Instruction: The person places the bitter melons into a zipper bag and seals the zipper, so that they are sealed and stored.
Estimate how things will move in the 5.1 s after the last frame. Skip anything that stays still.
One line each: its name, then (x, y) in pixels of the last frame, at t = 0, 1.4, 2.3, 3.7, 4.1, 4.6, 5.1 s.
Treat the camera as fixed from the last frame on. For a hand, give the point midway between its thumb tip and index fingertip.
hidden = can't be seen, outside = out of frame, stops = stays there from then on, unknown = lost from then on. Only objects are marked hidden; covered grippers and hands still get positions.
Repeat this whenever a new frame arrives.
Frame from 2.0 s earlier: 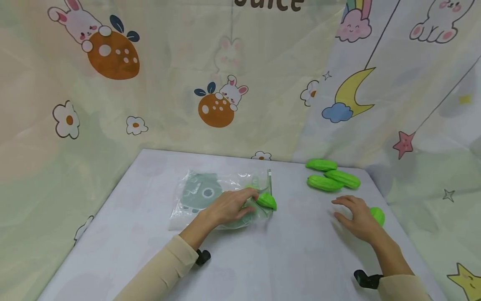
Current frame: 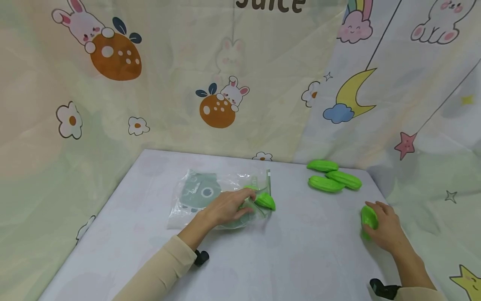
green bitter melon: (263, 200) (263, 200) (263, 200) (263, 200) (260, 200) (247, 193) (239, 194)
green bitter melon: (368, 222) (338, 205) (316, 201) (286, 200) (280, 202) (274, 202) (270, 202)
right hand: (371, 216) (339, 208) (316, 203) (286, 202) (281, 205) (276, 206) (275, 207)

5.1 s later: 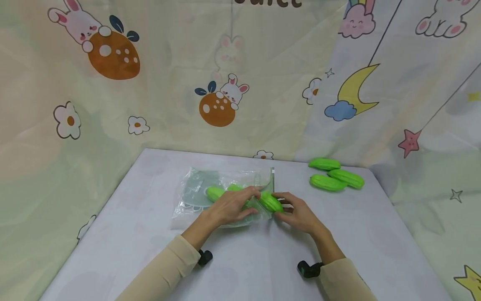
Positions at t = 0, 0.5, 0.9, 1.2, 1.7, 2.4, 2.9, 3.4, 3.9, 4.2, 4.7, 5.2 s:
green bitter melon: (328, 182) (328, 182) (328, 182) (328, 182) (328, 182) (325, 183) (323, 184) (320, 190) (317, 193) (316, 195) (312, 196) (307, 196)
right hand: (275, 206) (274, 206) (279, 200) (288, 196) (297, 191) (315, 185) (319, 187) (319, 190) (314, 195) (314, 197) (311, 199) (305, 197)

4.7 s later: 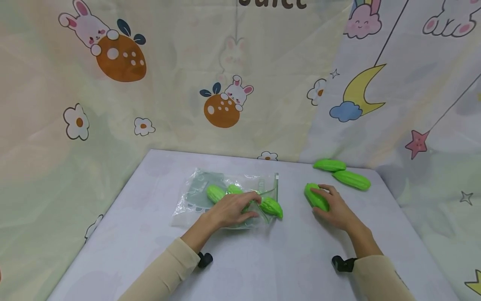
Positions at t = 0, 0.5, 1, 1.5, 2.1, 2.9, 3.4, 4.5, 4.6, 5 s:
green bitter melon: (271, 206) (271, 206) (271, 206) (271, 206) (271, 206) (268, 206) (255, 202) (236, 195) stops
green bitter melon: (317, 197) (312, 198) (303, 198) (297, 199) (292, 202) (284, 203) (279, 205) (272, 205) stops
right hand: (316, 200) (310, 199) (303, 199) (297, 200) (293, 205) (286, 207) (283, 210) (279, 210) (279, 210) (281, 206)

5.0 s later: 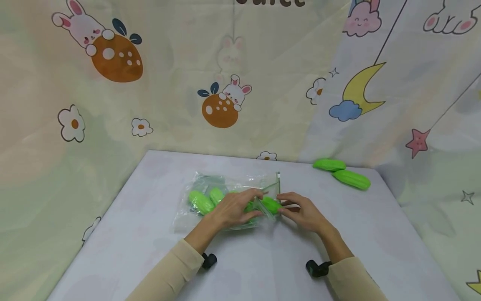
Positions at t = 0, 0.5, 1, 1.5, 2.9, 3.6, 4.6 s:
green bitter melon: (352, 179) (352, 179) (352, 179) (352, 179) (349, 183) (343, 187) (327, 193)
right hand: (280, 207) (292, 199) (308, 188) (323, 178) (352, 183) (344, 189) (327, 194)

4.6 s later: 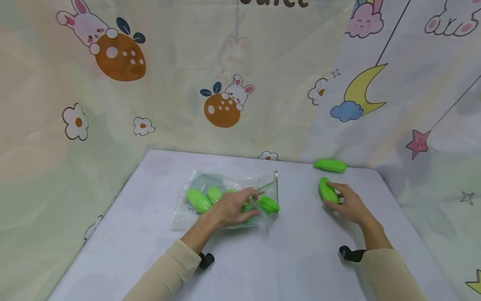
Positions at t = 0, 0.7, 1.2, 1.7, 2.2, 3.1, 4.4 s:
green bitter melon: (268, 203) (268, 203) (268, 203) (268, 203) (268, 203) (265, 202) (251, 200)
green bitter melon: (328, 193) (306, 192) (297, 195) (291, 196) (286, 198) (280, 200) (274, 203)
right hand: (328, 194) (308, 195) (299, 199) (294, 201) (289, 203) (284, 205) (279, 210)

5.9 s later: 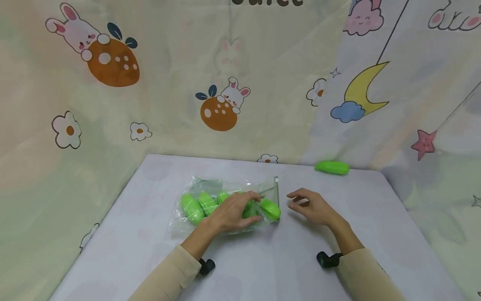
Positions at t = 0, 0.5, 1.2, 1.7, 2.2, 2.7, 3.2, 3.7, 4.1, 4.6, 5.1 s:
green bitter melon: (332, 167) (332, 167) (330, 168) (329, 169) (330, 175) (328, 179) (326, 185) (316, 190) (309, 192) (300, 191) (294, 197)
right hand: (291, 202) (301, 182) (320, 170) (331, 173) (332, 176) (333, 181) (330, 187) (319, 194) (312, 196) (303, 196) (296, 202)

